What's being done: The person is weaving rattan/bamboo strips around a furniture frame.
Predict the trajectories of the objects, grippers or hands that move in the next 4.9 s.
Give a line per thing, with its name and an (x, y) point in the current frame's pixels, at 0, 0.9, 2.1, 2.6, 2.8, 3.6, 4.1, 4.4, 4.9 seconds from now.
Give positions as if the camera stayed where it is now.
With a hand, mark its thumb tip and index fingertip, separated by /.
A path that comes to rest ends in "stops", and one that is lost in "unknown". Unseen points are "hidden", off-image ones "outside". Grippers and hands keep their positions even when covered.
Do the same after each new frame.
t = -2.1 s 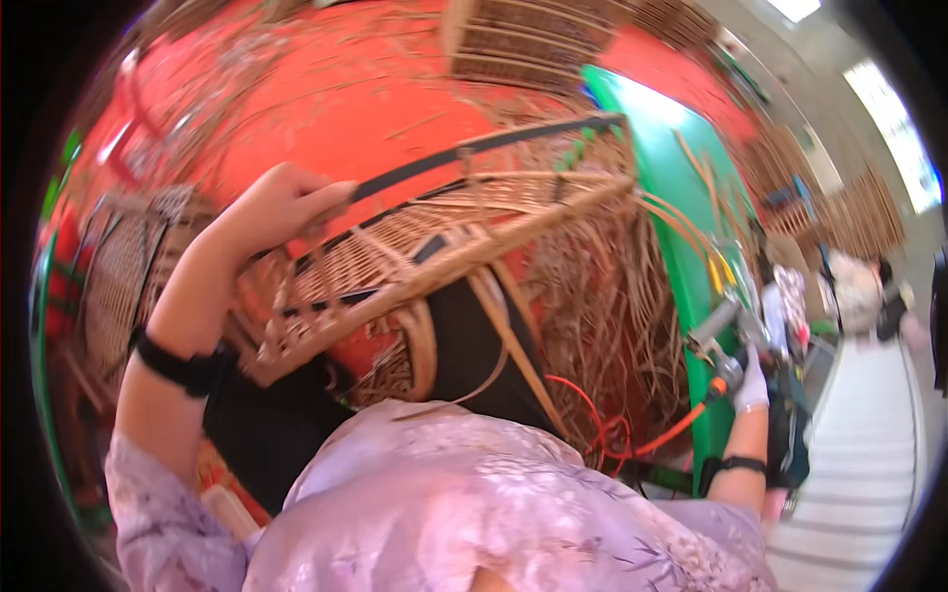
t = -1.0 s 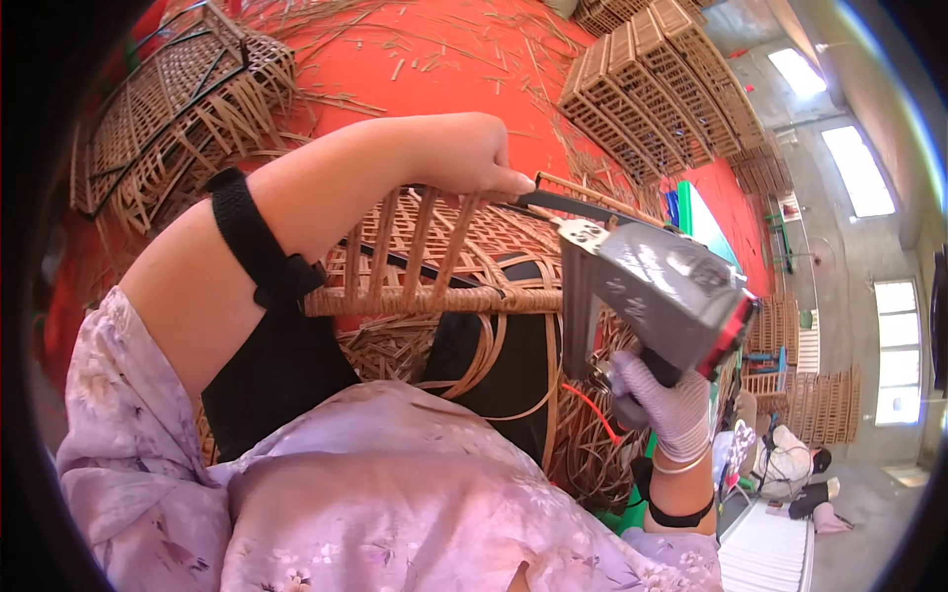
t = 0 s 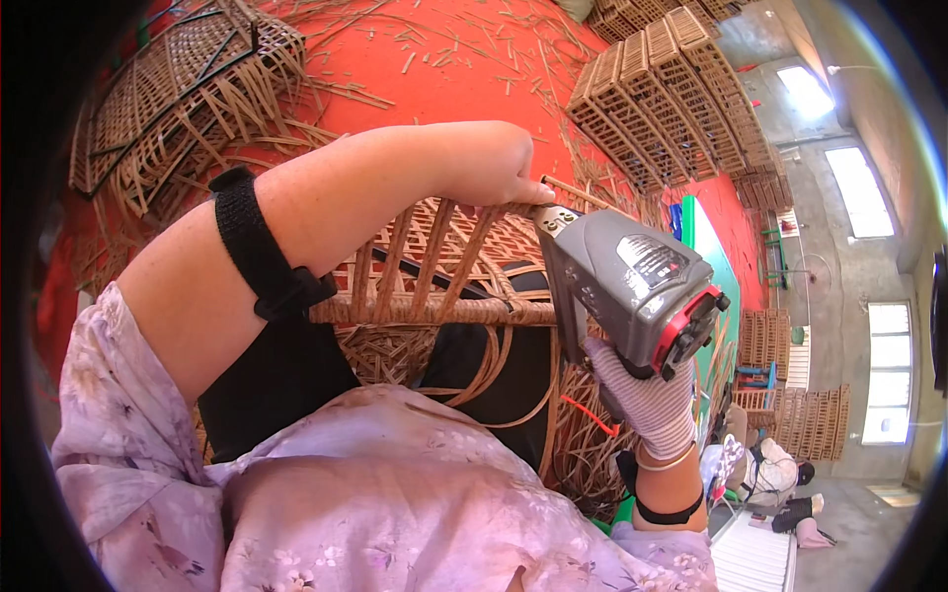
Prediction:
woven rattan basket frame: (459, 259) (550, 272) (509, 256) (496, 247) (486, 244) stops
gray pneumatic staple gun: (630, 284) (732, 368) (686, 471) (679, 474) stops
left hand: (547, 201)/(492, 211) (537, 180)/(468, 197) (534, 166)/(472, 171) stops
right hand: (588, 353)/(611, 309) (696, 386)/(697, 379) (693, 473)/(698, 490) (500, 341)/(487, 314) (481, 332)/(471, 308) (545, 451)/(520, 419) (429, 372)/(421, 347) (455, 363)/(453, 344) (672, 526)/(658, 461)

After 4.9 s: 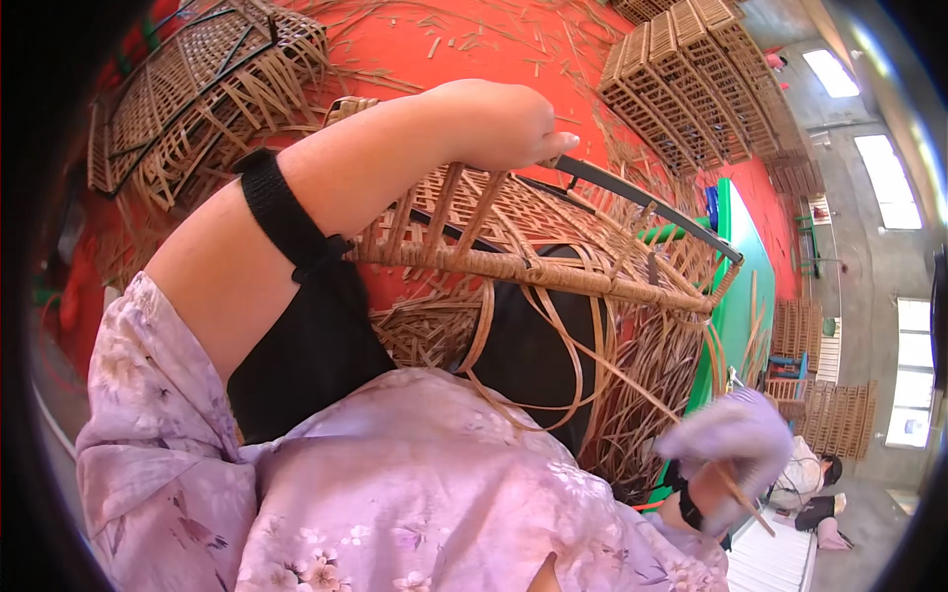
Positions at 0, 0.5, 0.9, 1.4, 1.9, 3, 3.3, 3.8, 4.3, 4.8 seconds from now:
woven rattan basket frame: (526, 222) (519, 227) (533, 216) (536, 211) (528, 224) (557, 235) (550, 236) (543, 232) (554, 227) (545, 231)
left hand: (576, 146)/(517, 149) (565, 139)/(523, 133) (581, 124)/(520, 136) (554, 104)/(502, 132) (557, 108)/(501, 127) (544, 101)/(486, 110) (547, 100)/(489, 110) (545, 93)/(488, 104) (563, 118)/(484, 127) (564, 123)/(488, 128)
right hand: (710, 514)/(701, 445) (498, 312)/(479, 290) (541, 279)/(541, 256) (555, 123)/(573, 140) (588, 135)/(588, 149) (498, 286)/(507, 285) (509, 299)/(512, 290) (498, 300)/(503, 283) (511, 273)/(498, 286) (491, 297)/(471, 319)

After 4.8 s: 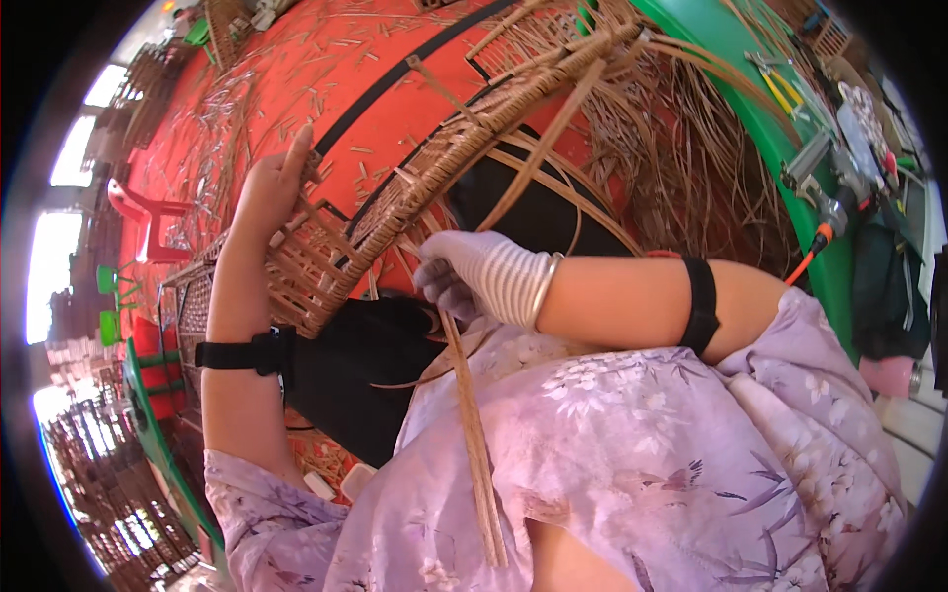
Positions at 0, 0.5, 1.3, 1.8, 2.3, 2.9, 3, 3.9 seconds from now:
woven rattan basket frame: (422, 163) (388, 168) (377, 156) (372, 168) (323, 107) (355, 108) hidden hidden
left hand: (311, 128)/(311, 179) (294, 131)/(310, 174) (303, 156)/(303, 165) (253, 277)/(231, 259) (239, 229)/(210, 212) (400, 232)/(399, 239) (416, 231)/(417, 237) (433, 211)/(444, 214)
right hand: (422, 251)/(424, 280) (388, 189)/(385, 186) (345, 145)/(354, 168) (475, 173)/(449, 154) (322, 56)/(306, 32) outside unknown

